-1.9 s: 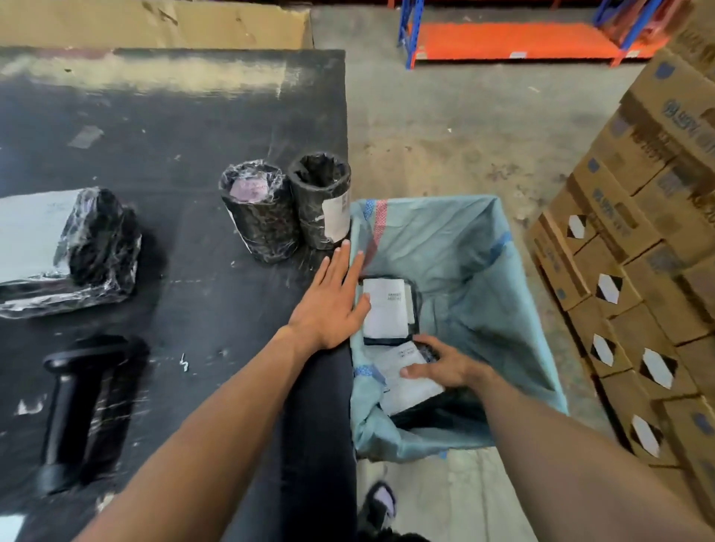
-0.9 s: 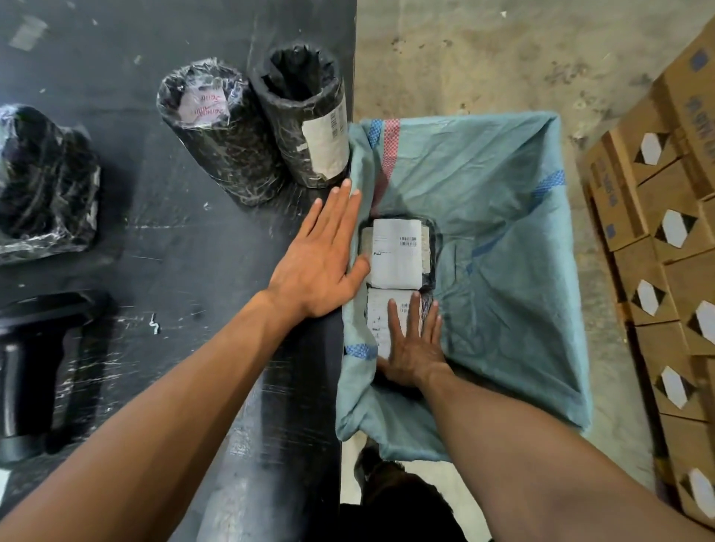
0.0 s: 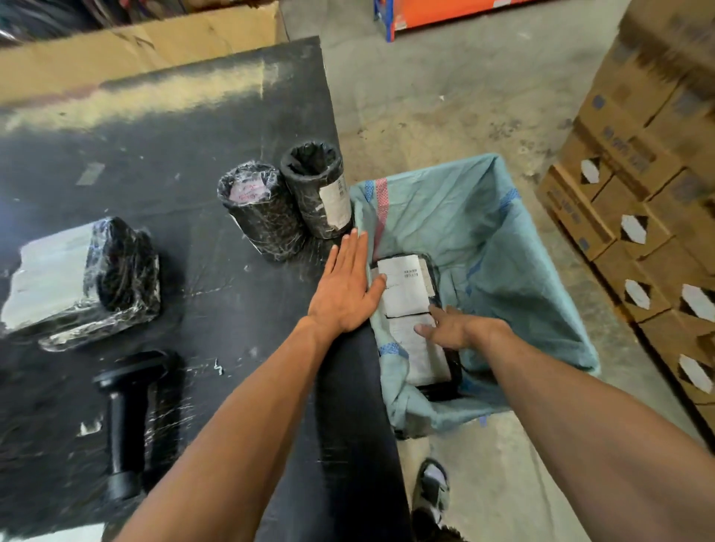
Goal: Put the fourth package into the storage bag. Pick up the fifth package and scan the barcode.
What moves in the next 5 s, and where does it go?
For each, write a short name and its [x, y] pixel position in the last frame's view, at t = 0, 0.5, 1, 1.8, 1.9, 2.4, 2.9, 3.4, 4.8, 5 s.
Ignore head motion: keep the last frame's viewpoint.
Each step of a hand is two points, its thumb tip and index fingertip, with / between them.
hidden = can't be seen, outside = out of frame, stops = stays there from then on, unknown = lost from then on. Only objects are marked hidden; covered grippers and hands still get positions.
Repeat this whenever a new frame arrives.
flat plastic-wrapped package with white label: [67, 272] [67, 272] [100, 265] [117, 265] [108, 264] [109, 298] [54, 261] [33, 247] [16, 292] [17, 288]
black handheld barcode scanner: [130, 413] [130, 413] [130, 413] [133, 378] [138, 357] [70, 304] [3, 284] outside [160, 379] [164, 380]
left hand: [383, 273]/[360, 234] [309, 291]/[299, 257] [101, 242]/[93, 229] [38, 251]/[4, 227] [29, 252]/outside [71, 304]/[58, 246] outside outside outside outside
right hand: [413, 325]/[430, 303] [384, 268]/[411, 261] [146, 296]/[195, 299] [122, 356]/[142, 337] [125, 336]/[147, 323] [62, 258]/[82, 231] outside/[28, 191] outside [113, 348]/[157, 322] [111, 348]/[168, 308]

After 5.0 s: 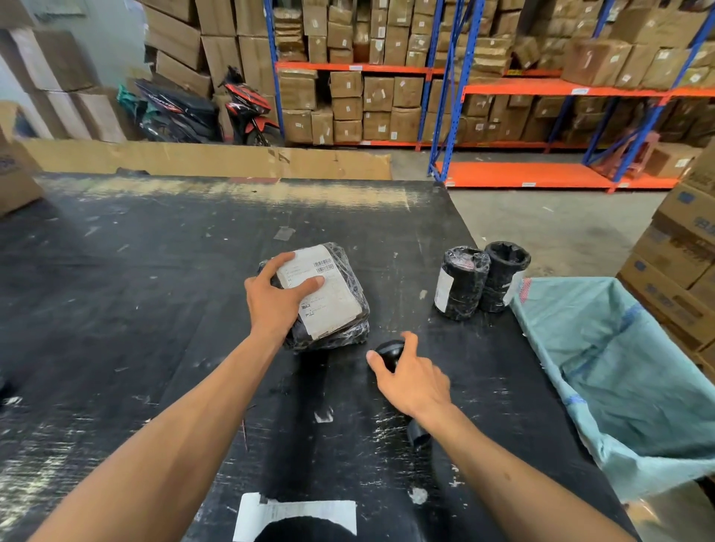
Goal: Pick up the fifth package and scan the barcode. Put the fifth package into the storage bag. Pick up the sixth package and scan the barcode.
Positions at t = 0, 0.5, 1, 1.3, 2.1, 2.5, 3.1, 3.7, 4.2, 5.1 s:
flat plastic-wrapped package with white label: [320, 292] [429, 290] [595, 310] [620, 333] [532, 351] [536, 353] [540, 361] [540, 361] [540, 361] hidden
flat bubble-wrapped package with white label: [340, 336] [340, 336] [340, 336] [340, 336] [340, 336] [340, 336] [340, 336] [340, 336] [340, 336] [327, 311]
left hand: [326, 279]/[299, 255] [421, 269]/[410, 247] [556, 269]/[533, 252] [560, 317]/[530, 301] [543, 336]/[522, 311] [540, 338]/[522, 311] [542, 336]/[521, 310] [550, 336]/[526, 316] [491, 316]/[466, 302] [340, 309]/[313, 293]
right hand: [373, 350]/[402, 332] [436, 291]/[454, 245] [594, 315]/[607, 278] [623, 338]/[630, 308] [522, 354]/[526, 334] [515, 365]/[509, 344] [515, 368]/[509, 349] [567, 374]/[565, 358] [542, 328]/[553, 315] [370, 360]/[388, 332]

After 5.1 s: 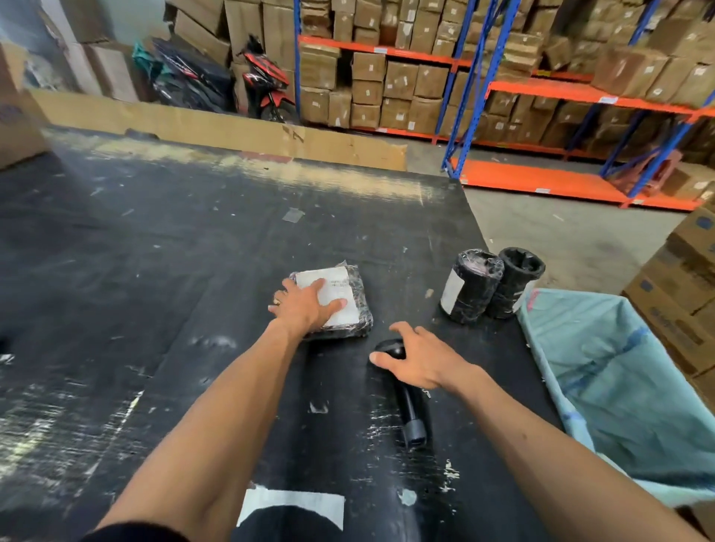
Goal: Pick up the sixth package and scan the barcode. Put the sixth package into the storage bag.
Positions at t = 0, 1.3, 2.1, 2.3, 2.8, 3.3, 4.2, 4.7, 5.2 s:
flat bubble-wrapped package with white label: [331, 301] [342, 305] [351, 301] [352, 301] [339, 305] [353, 304] [583, 335] [587, 424] [542, 440]
black handheld barcode scanner: [404, 389] [428, 316] [440, 317] [440, 319] [428, 393] stops
left hand: [345, 300]/[319, 280] [358, 309]/[335, 270] [367, 305]/[346, 267] [367, 305]/[346, 267] [359, 303]/[329, 273] [371, 304]/[344, 272] [568, 291]/[590, 290] [571, 368]/[543, 333] [555, 368]/[533, 335]
right hand: [371, 355]/[391, 329] [404, 260]/[411, 268] [419, 262]/[424, 270] [418, 265]/[425, 270] [400, 346]/[421, 339] [408, 349]/[437, 342] [582, 339]/[600, 299] [592, 421]/[585, 383] [543, 442]/[545, 397]

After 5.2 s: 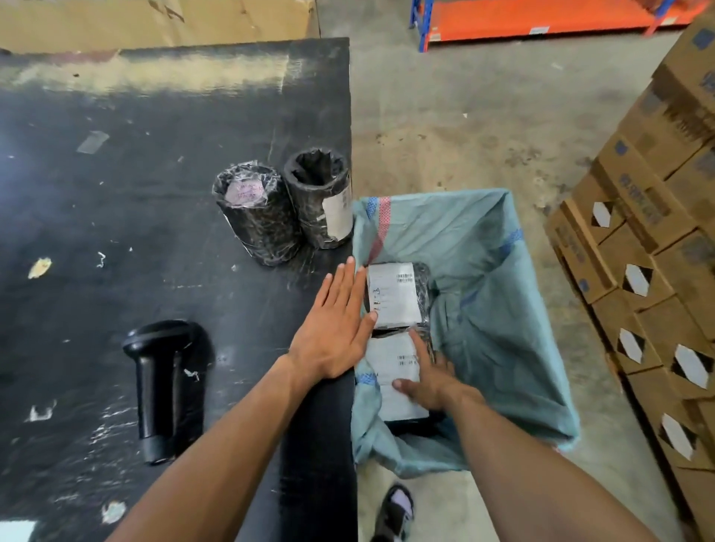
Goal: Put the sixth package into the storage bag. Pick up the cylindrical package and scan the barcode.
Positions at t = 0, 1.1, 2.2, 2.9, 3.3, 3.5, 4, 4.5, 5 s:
black cylindrical package with pink end: [258, 213] [258, 213] [254, 205] [223, 227] [196, 240] [161, 227] [137, 212] [134, 196] [136, 200]
black handheld barcode scanner: [159, 380] [159, 380] [159, 380] [159, 381] [180, 342] [178, 325] [114, 284] [80, 291] [94, 296]
left hand: [370, 311]/[358, 268] [370, 312]/[356, 268] [239, 251]/[237, 218] [186, 204]/[195, 186] [132, 262]/[159, 227] [123, 238]/[112, 230] [74, 246]/[67, 188] [70, 231]/[60, 171] [73, 230]/[64, 176]
right hand: [392, 382]/[410, 328] [380, 376]/[394, 337] [245, 314]/[306, 280] [140, 354]/[174, 316] [174, 308]/[180, 297] [169, 285]/[177, 275] [92, 239]/[117, 193] [28, 214]/[88, 184] [40, 220]/[99, 190]

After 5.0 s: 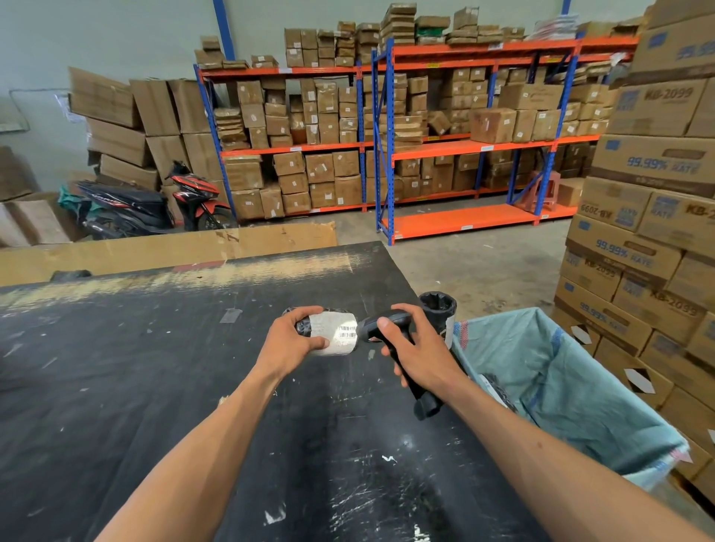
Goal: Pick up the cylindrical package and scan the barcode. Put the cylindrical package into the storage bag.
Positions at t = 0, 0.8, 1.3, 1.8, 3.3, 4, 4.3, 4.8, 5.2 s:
black cylindrical package with pink end: [328, 333] [336, 351] [364, 348] [483, 325] [511, 405] [521, 398] stops
black handheld barcode scanner: [404, 358] [408, 439] [399, 444] stops
left hand: [327, 345]/[323, 314] [334, 365]/[328, 334] [365, 362]/[354, 328] [471, 352]/[463, 301] [484, 369]/[463, 345] [485, 370]/[462, 346] [489, 373]/[464, 351] [473, 334]/[461, 324] [445, 316]/[436, 298]
right hand: [379, 320]/[388, 308] [376, 400]/[396, 397] [396, 353]/[409, 355] [487, 312]/[510, 328] [503, 404]/[512, 398] [522, 391]/[530, 385] [527, 389]/[541, 385] [492, 375]/[506, 373] [402, 371]/[429, 380]

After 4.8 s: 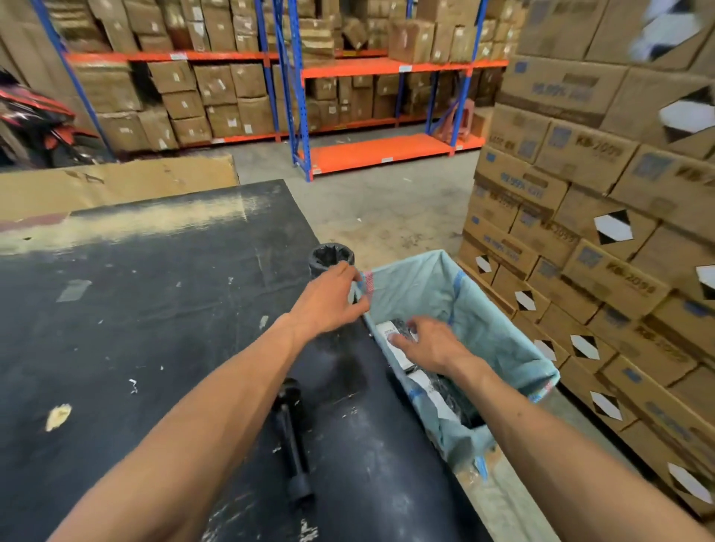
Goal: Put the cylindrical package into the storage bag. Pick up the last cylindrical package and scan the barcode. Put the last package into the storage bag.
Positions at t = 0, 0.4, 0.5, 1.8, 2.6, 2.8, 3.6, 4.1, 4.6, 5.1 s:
black cylindrical package with hollow end: [332, 272] [334, 283] [334, 284] [275, 289] [260, 286] [264, 288] [234, 309] [259, 297] [404, 282] [454, 358]
black handheld barcode scanner: [290, 434] [290, 434] [290, 434] [329, 311] [305, 311] [311, 314] [291, 418] stops
left hand: [370, 294]/[358, 282] [340, 274]/[331, 253] [347, 276]/[335, 248] [274, 307]/[264, 275] [261, 303]/[250, 274] [265, 304]/[253, 274] [232, 328]/[216, 301] [263, 314]/[245, 287] [423, 321]/[390, 279] [400, 327]/[371, 307]
right hand: [391, 334]/[408, 327] [285, 349]/[324, 349] [265, 366]/[315, 358] [309, 277]/[322, 266] [274, 273]/[291, 252] [282, 275]/[298, 254] [257, 385]/[287, 366] [283, 330]/[312, 313] [409, 264]/[430, 260] [449, 348]/[464, 326]

